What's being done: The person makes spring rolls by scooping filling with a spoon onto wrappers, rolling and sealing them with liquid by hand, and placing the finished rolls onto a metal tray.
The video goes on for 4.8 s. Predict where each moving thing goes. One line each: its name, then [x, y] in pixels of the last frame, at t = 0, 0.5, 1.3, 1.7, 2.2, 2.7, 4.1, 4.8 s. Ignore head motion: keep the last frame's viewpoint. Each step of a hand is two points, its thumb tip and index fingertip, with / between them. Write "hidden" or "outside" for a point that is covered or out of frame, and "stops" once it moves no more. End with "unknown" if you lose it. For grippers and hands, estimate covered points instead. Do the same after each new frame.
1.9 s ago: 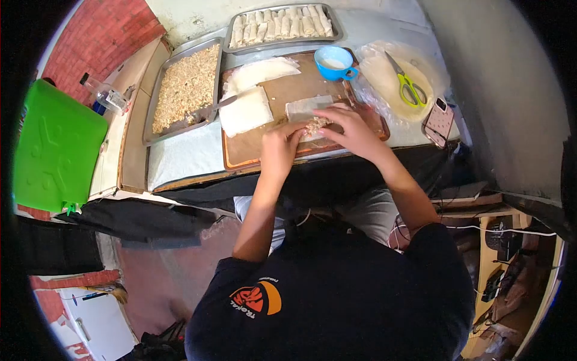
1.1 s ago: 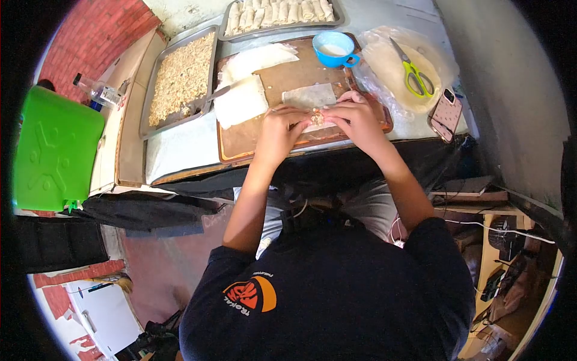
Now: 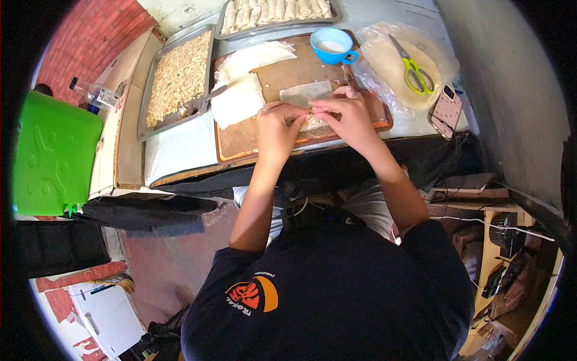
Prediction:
left hand: [306, 117]/[305, 111] [299, 136]/[295, 123] [328, 136]/[321, 111] [336, 131]/[327, 107] [291, 133]/[288, 120] [283, 131]/[273, 133] [308, 119]/[300, 123] [314, 136]/[311, 118]
right hand: [318, 114]/[315, 102] [326, 119]/[318, 103] [341, 120]/[337, 107] [345, 119]/[341, 106] [361, 116]/[366, 114] [349, 116]/[357, 111] [319, 120]/[323, 113] [325, 130]/[326, 118]

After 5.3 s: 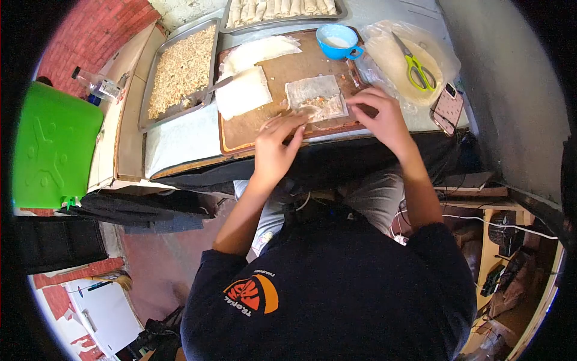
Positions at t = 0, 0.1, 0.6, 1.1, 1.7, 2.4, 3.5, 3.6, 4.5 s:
left hand: [305, 130]/[303, 117] [301, 131]/[299, 121] [322, 125]/[313, 110] [319, 117]/[321, 108] [316, 116]/[314, 92] [318, 118]/[309, 92] [313, 118]/[310, 104] [315, 120]/[313, 104] [311, 112]/[307, 107]
right hand: [355, 108]/[352, 99] [355, 117]/[351, 109] [347, 105]/[348, 101] [346, 108]/[346, 98] [332, 112]/[321, 84] [330, 113]/[319, 89] [328, 111]/[322, 102] [329, 111]/[324, 103] [333, 111]/[334, 108]

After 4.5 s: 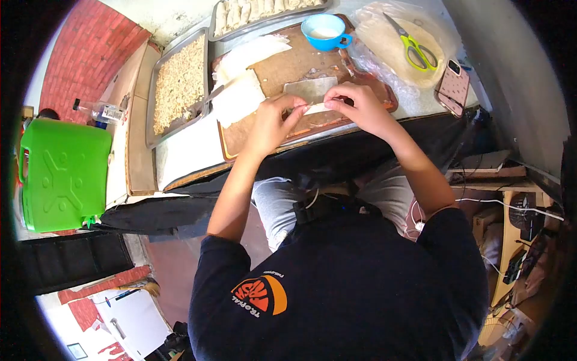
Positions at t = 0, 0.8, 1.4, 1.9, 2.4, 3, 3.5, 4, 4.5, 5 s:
spring roll: [315, 105] [313, 100] [310, 103] [311, 102] [314, 100] [308, 99] [309, 100] [298, 104] [300, 103] [294, 108]
left hand: [305, 109]/[301, 105] [309, 99]/[300, 99] [307, 113]/[301, 100] [305, 110]/[297, 104] [299, 97]/[291, 101] [301, 108]/[290, 101] [300, 110]/[291, 102] stops
right hand: [327, 105]/[329, 102] [323, 103]/[324, 97] [327, 107]/[327, 98] [326, 101]/[331, 97] [327, 91]/[332, 91] [322, 79]/[327, 70] [305, 36]/[319, 28] [302, 104]/[303, 88] [309, 103]/[292, 88] [298, 105]/[289, 89]

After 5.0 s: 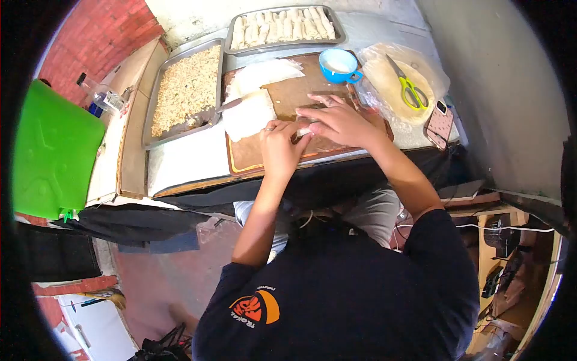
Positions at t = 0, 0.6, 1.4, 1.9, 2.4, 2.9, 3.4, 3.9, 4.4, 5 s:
spring roll: [306, 131] [325, 122] [317, 113] [320, 105] [319, 100] [320, 101] [325, 109] [328, 126] [301, 124] [273, 29]
left hand: [309, 137]/[303, 127] [306, 123]/[299, 121] [305, 115]/[300, 111] [310, 107]/[304, 103] [309, 103]/[302, 95] [320, 105]/[319, 90] [306, 99]/[302, 90] [288, 117]/[310, 113] [289, 116]/[287, 114] [181, 157]/[174, 153]
right hand: [311, 129]/[303, 113] [337, 130]/[340, 120] [330, 116]/[331, 108] [331, 102]/[331, 99] [331, 104]/[327, 96] [338, 111]/[333, 103] [351, 131]/[350, 103] [343, 142]/[352, 105] [311, 131]/[314, 117] [264, 25]/[274, 24]

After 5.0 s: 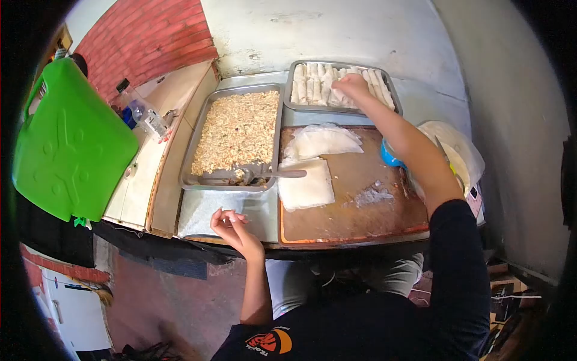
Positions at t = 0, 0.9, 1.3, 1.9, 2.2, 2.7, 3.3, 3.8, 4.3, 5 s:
square spring roll wrapper: [306, 184] [305, 185] [307, 184] [357, 196] [367, 202] [369, 207] [365, 193] stops
rounded wrapper piece: [323, 141] [323, 141] [323, 141] [323, 141] [323, 141] [322, 140] [376, 198] [381, 216] [374, 218] [350, 230]
left hand: [229, 215]/[220, 207] [238, 209]/[232, 203] [240, 207]/[233, 200] [346, 209]/[324, 181] [361, 210]/[346, 182] [358, 214]/[354, 201] [352, 212]/[341, 192] [364, 228]/[361, 207] [350, 219]/[346, 208] [282, 213]/[276, 205]
right hand: [330, 85]/[338, 84] [323, 172]/[324, 163] [320, 172]/[325, 164] [377, 191]/[379, 165] [382, 197]/[385, 179] [348, 148]/[350, 144] [394, 199]/[391, 192] [401, 214]/[400, 213] [397, 218]/[397, 208] [286, 173]/[283, 168]

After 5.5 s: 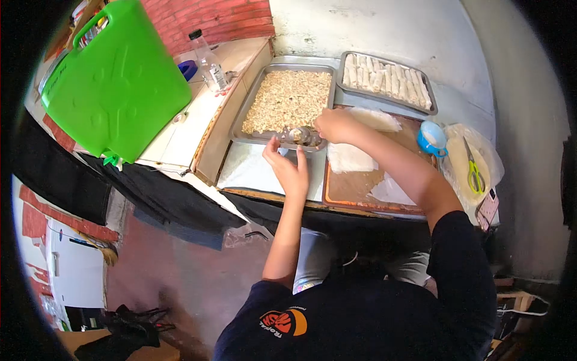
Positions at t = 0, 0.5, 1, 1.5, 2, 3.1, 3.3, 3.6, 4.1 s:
metal spoon: [311, 134] [270, 134] [323, 122] [271, 124] [306, 126] [321, 118] [319, 131] [320, 137] [355, 134]
left hand: [298, 148]/[275, 138] [287, 153]/[277, 148] [285, 154]/[276, 147] [284, 155]/[276, 147] [285, 155]/[277, 147] [287, 153]/[279, 147] [301, 147]/[294, 139] [312, 146]/[300, 136] [342, 166]/[320, 130]
right hand: [324, 132]/[321, 129] [277, 133]/[274, 128] [344, 105]/[329, 110] [281, 129]/[277, 127] [329, 119]/[312, 123] [341, 104]/[332, 107] [342, 121]/[333, 124] [337, 130]/[326, 132] [386, 141]/[373, 141]

